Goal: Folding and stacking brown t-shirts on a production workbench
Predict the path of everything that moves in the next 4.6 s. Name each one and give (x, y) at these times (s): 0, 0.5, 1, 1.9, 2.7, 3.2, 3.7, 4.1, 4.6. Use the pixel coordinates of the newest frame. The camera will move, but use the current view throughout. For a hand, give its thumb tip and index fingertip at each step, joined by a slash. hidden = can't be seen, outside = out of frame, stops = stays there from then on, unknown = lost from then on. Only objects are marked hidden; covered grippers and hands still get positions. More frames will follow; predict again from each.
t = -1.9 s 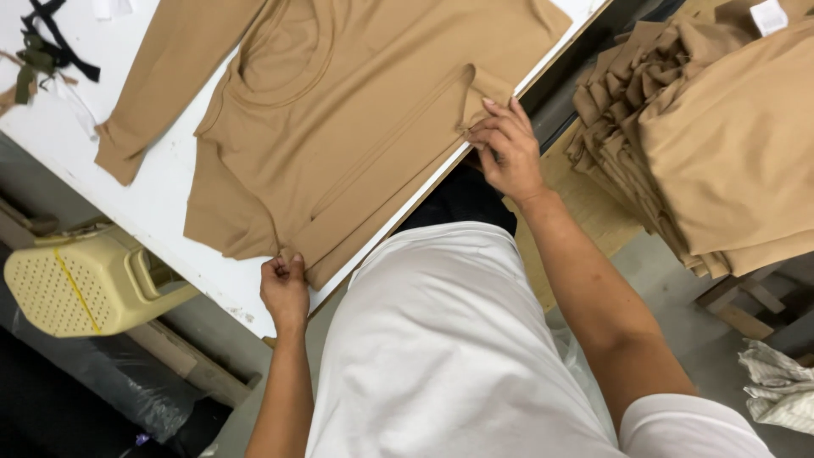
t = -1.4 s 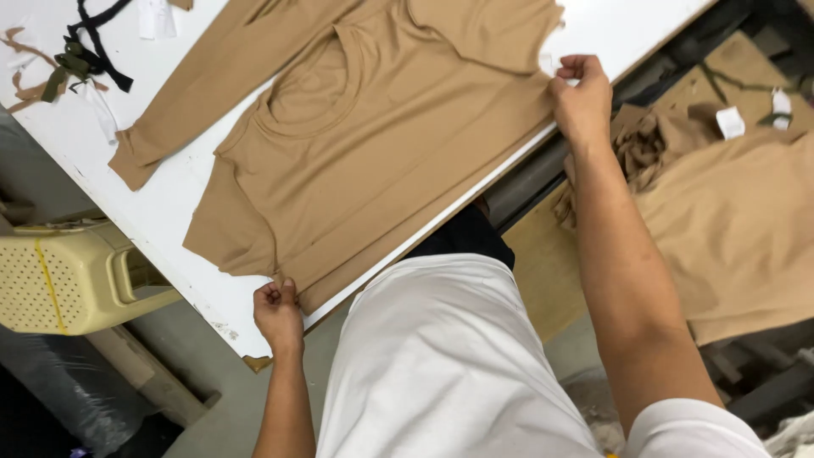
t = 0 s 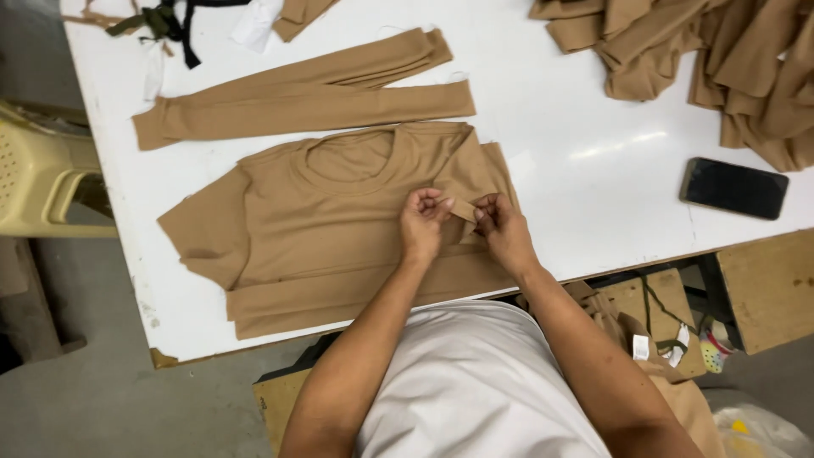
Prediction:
long brown fabric strip: (350, 293) (361, 280) (361, 280) (361, 280) (361, 280) (397, 281) (358, 197) (262, 48) (323, 64)
left hand: (451, 200)/(437, 193) (435, 217)/(442, 212) (443, 224)/(449, 208) (438, 235)/(442, 232) (436, 225)/(430, 208) (275, 310)/(261, 288) (206, 293)/(178, 291) (77, 154)/(45, 132) (306, 113)/(300, 99)
right hand: (476, 213)/(476, 206) (525, 201)/(521, 196) (479, 218)/(488, 219) (492, 225)/(486, 230) (488, 242)/(506, 226) (549, 267)/(552, 267) (503, 131)/(512, 122) outside outside

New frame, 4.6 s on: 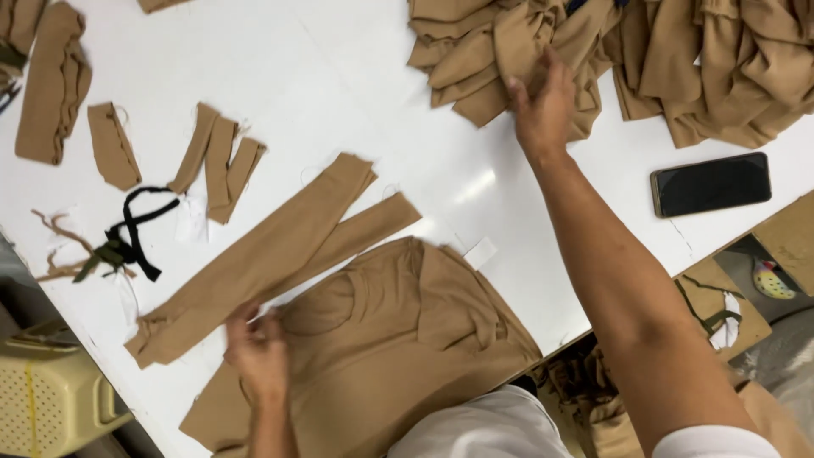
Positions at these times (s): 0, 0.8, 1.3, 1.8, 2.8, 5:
long brown fabric strip: (519, 51) (505, 63) (414, 131) outside outside (340, 421)
left hand: (266, 313)/(256, 303) (483, 99)/(480, 117) unknown
right hand: (512, 78)/(547, 45) (516, 103)/(548, 59) outside (520, 20)/outside outside (487, 354)/(491, 356)

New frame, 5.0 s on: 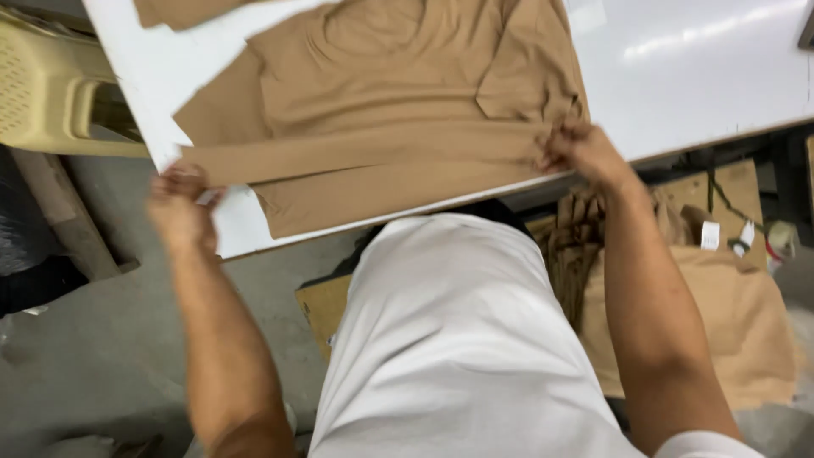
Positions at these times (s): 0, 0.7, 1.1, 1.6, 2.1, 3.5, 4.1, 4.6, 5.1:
long brown fabric strip: (369, 150) (408, 162) (405, 161) (410, 169) (418, 168) (417, 141) (424, 174) (430, 177) (423, 165)
left hand: (188, 173)/(174, 166) (249, 180)/(241, 180) (246, 190)/(232, 178) (244, 209)/(245, 197) (261, 222)/(260, 195) (254, 160)/(248, 160) (258, 167)/(252, 158) (243, 170)/(233, 175) (207, 134)/(208, 129)
right hand: (541, 144)/(544, 148) (572, 112)/(582, 114) (559, 131)/(577, 111) (589, 145)/(577, 145) (569, 164)/(573, 142) unknown

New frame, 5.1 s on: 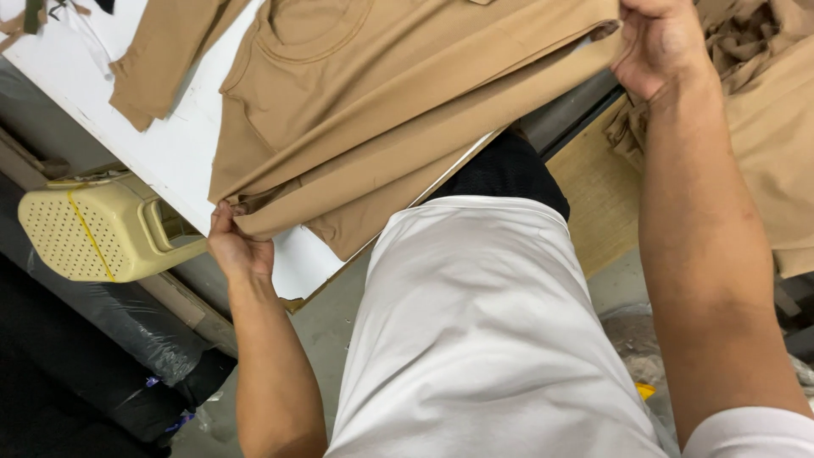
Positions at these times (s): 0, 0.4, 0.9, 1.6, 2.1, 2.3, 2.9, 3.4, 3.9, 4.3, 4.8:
long brown fabric strip: (426, 125) (403, 98) (422, 77) (429, 87) (422, 88) (391, 63) (438, 122) (422, 130) (407, 105) (418, 104) (401, 116)
left hand: (227, 204)/(225, 199) (175, 184)/(172, 170) (206, 178)/(193, 163) (236, 154)/(237, 149) (231, 145)/(228, 131) (211, 178)/(200, 171) (273, 194)/(255, 186) (261, 195)/(252, 198) (268, 210)/(259, 213) (282, 210)/(268, 210) (270, 214)/(255, 206)
right hand: (619, 6)/outside outside outside outside outside outside (629, 24)/outside (625, 14)/(634, 13) outside outside outside

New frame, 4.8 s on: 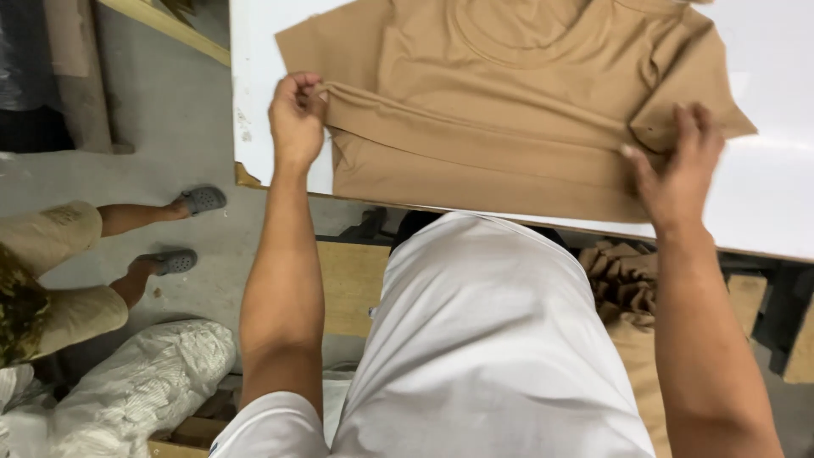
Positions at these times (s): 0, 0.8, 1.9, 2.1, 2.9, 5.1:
brown t-shirt: (502, 102) (531, 100) stops
long brown fabric strip: (477, 140) (464, 120) (507, 119) (522, 117) (543, 100) (543, 100)
left hand: (320, 97)/(317, 79) (306, 62)/(298, 39) (443, 103)/(413, 61) (450, 104)/(423, 62) outside unknown
right hand: (627, 148)/(680, 107) (616, 178)/(627, 162) (666, 161)/(691, 166) (672, 170)/(727, 161) (576, 149)/(617, 115) (583, 146)/(633, 109)

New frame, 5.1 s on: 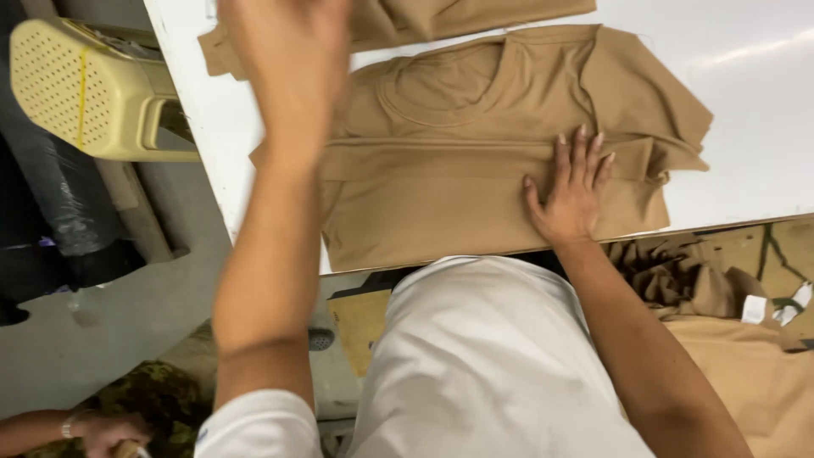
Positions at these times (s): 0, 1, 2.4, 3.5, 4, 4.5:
brown t-shirt: (483, 146) (483, 146) (478, 155) (498, 167) (492, 169) (468, 172)
short folded brown fabric strip: hidden (449, 205) (464, 223) stops
right hand: (528, 181)/(561, 136) (500, 227)/(489, 203) (563, 211)/(561, 194) (561, 210)/(559, 201) (591, 211)/(593, 199) (629, 174)/(692, 152)

